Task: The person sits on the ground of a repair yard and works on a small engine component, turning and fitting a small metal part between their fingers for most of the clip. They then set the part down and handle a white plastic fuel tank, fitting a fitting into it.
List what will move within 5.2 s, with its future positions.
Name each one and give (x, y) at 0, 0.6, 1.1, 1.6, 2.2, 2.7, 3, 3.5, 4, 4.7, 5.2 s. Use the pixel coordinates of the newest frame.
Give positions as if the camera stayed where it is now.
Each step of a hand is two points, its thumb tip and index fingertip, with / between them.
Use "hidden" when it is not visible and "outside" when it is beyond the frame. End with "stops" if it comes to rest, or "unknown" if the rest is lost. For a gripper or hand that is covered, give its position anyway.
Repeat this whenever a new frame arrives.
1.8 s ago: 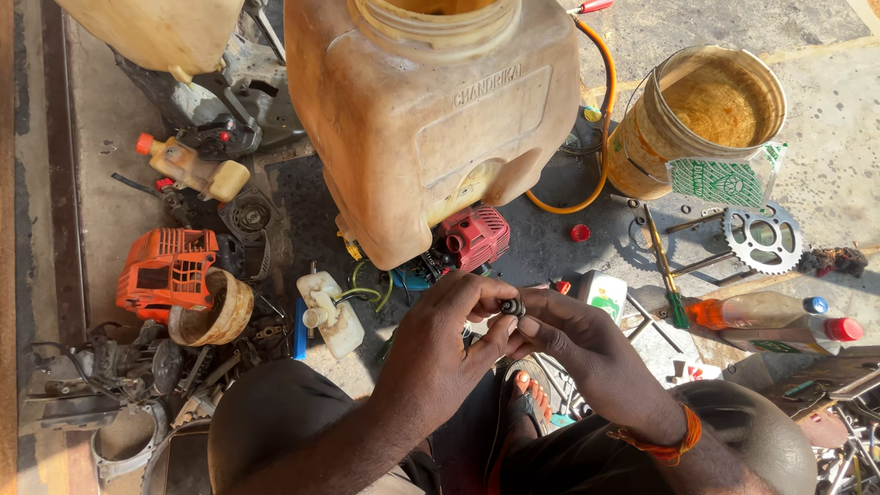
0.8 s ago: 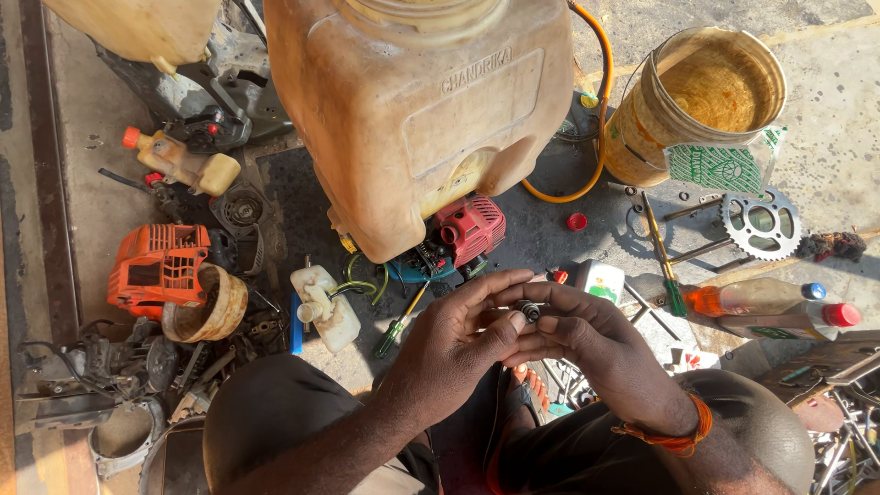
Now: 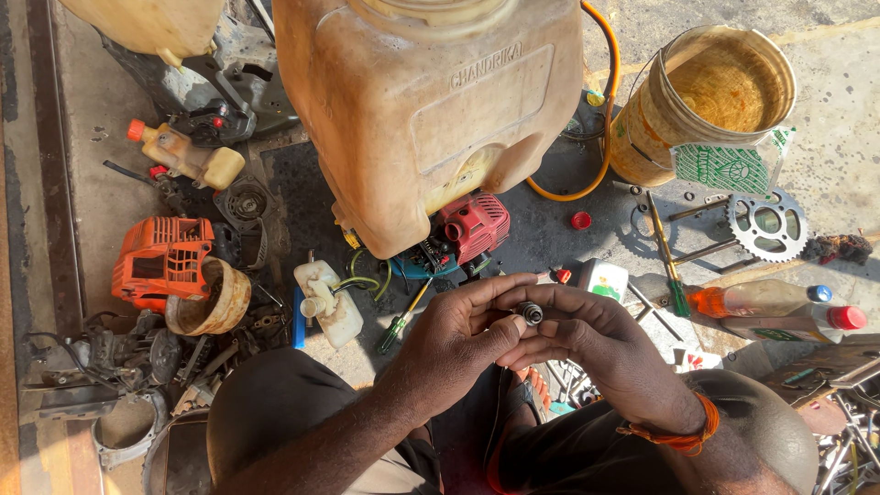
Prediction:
small metal spark plug: (529, 313) (524, 317) (525, 295) (519, 299) (534, 314) (535, 315) (538, 320) (541, 315) (534, 309) stops
left hand: (519, 322)/(536, 281) (515, 326)/(531, 284) (514, 315)/(522, 264) (510, 312)/(517, 285) (525, 328)/(510, 322) (522, 317)/(518, 319) (530, 322)/(517, 326) (524, 320)/(515, 323) (518, 312)/(507, 320) (532, 321)/(518, 322) (527, 320)/(520, 309)
right hand: (552, 322)/(510, 300) (538, 325)/(502, 307) (549, 315)/(524, 285) (543, 320)/(530, 299) (556, 319)/(545, 332) (553, 322)/(541, 311) (553, 320)/(542, 317) (577, 316)/(532, 327) (543, 331)/(541, 294) (567, 322)/(559, 301) (563, 324)/(550, 303)

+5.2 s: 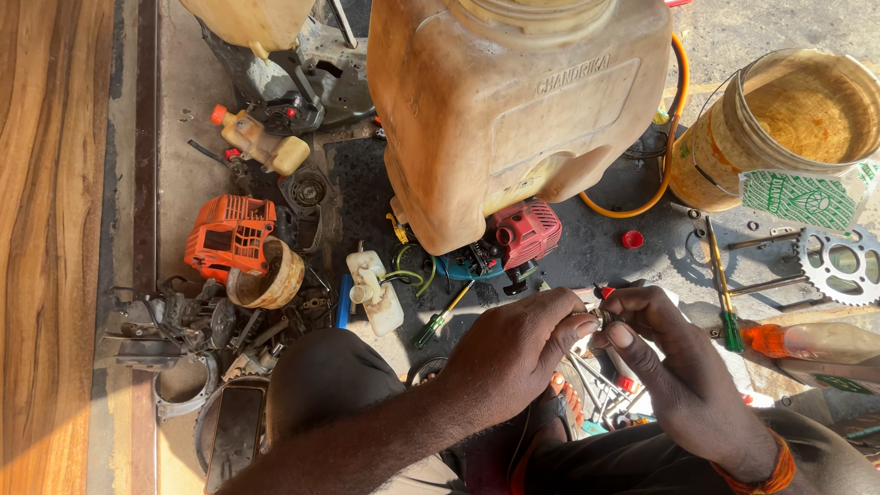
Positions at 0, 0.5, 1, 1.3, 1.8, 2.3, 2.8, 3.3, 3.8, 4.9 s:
small metal spark plug: (597, 316) (600, 310) (594, 317) (579, 297) (590, 306) (589, 308) (589, 307) (600, 305) (573, 317) (568, 313)
left hand: (587, 326)/(579, 316) (588, 319)/(574, 314) (587, 324)/(576, 316) (571, 303)/(561, 305) (578, 313)/(593, 336) (589, 332)/(593, 333) (591, 331)/(586, 333) (583, 327)/(573, 315) (581, 325)/(570, 310) (557, 315)/(562, 298)
right hand: (619, 336)/(605, 315) (627, 328)/(621, 296) (613, 319)/(595, 328) (631, 308)/(607, 295) (612, 321)/(591, 293) (608, 325)/(586, 308) (609, 328)/(580, 308) (600, 325)/(601, 300) (567, 346)/(584, 311) (565, 341)/(577, 305)

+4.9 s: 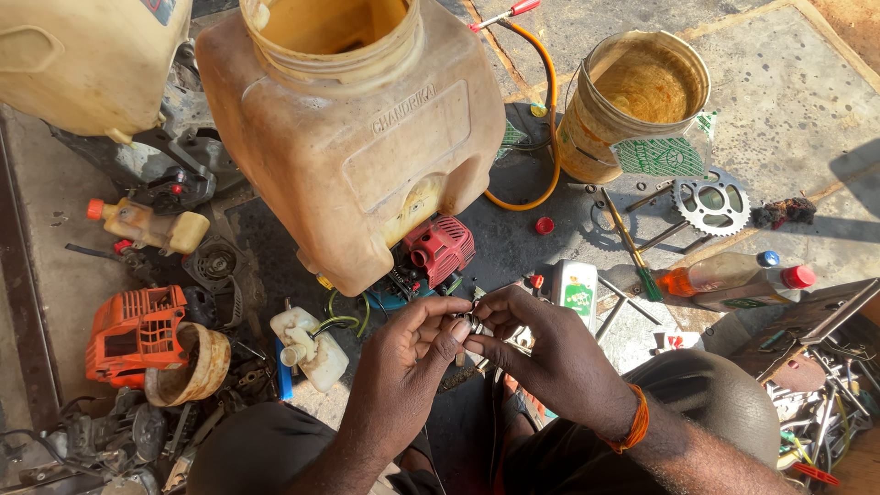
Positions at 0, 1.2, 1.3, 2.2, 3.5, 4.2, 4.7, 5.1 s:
right hand: (473, 351)/(478, 312) (482, 339)/(474, 312) (479, 342)/(473, 310) (485, 339)/(479, 309) (492, 332)/(480, 311) (500, 313)/(497, 347) (490, 328)/(478, 316) (500, 316)/(488, 339)

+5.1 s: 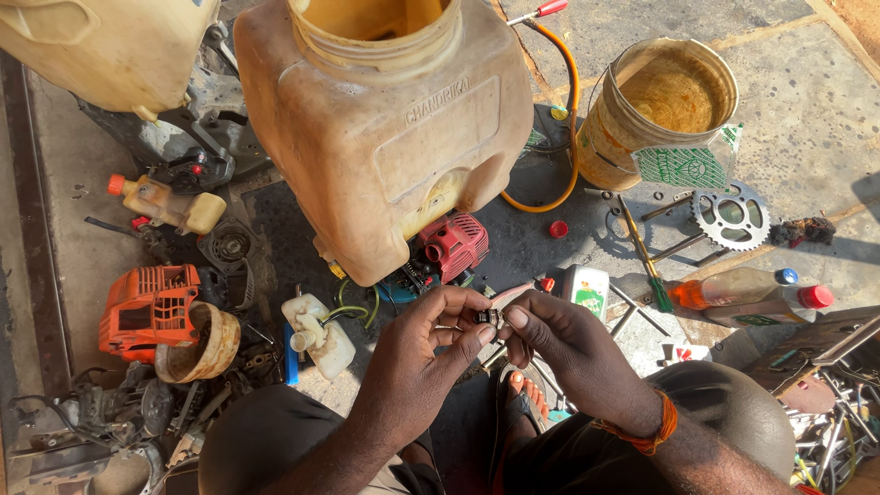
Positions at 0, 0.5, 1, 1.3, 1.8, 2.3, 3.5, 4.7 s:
right hand: (518, 315)/(503, 337) (501, 338)/(492, 310) (513, 324)/(491, 315) (499, 342)/(492, 309) (512, 327)/(491, 316) (510, 327)/(497, 311) (498, 342)/(498, 318) (507, 333)/(506, 297)

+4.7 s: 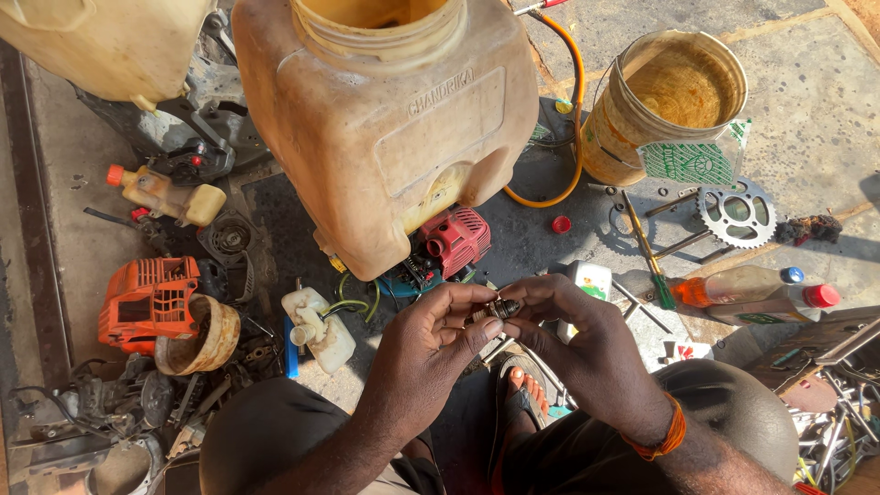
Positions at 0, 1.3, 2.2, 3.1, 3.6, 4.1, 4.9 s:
small metal spark plug: (500, 309) (501, 316) (503, 316) (476, 296) (485, 303) (496, 303) (501, 302)
left hand: (494, 325)/(492, 303) (482, 308)/(484, 335) (483, 312)/(480, 330) (479, 313)/(480, 291) (490, 318)/(484, 296) stops

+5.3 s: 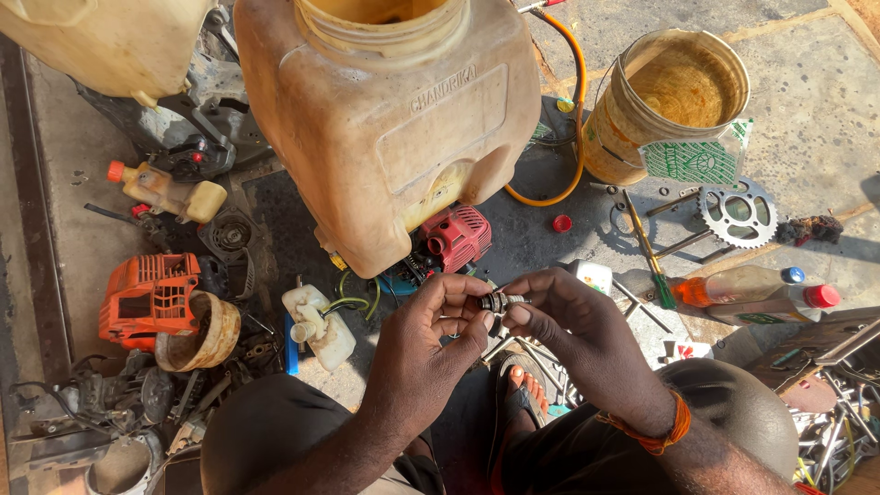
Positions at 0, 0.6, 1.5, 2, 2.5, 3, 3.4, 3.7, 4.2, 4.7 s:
right hand: (517, 317)/(506, 297) (523, 311)/(511, 308) (527, 317)/(514, 299) (524, 317)/(511, 311) (529, 309)/(514, 316) (535, 298)/(514, 322) (526, 306)/(517, 332) (520, 315)/(503, 317) (537, 299)/(527, 344) (531, 309)/(510, 343)

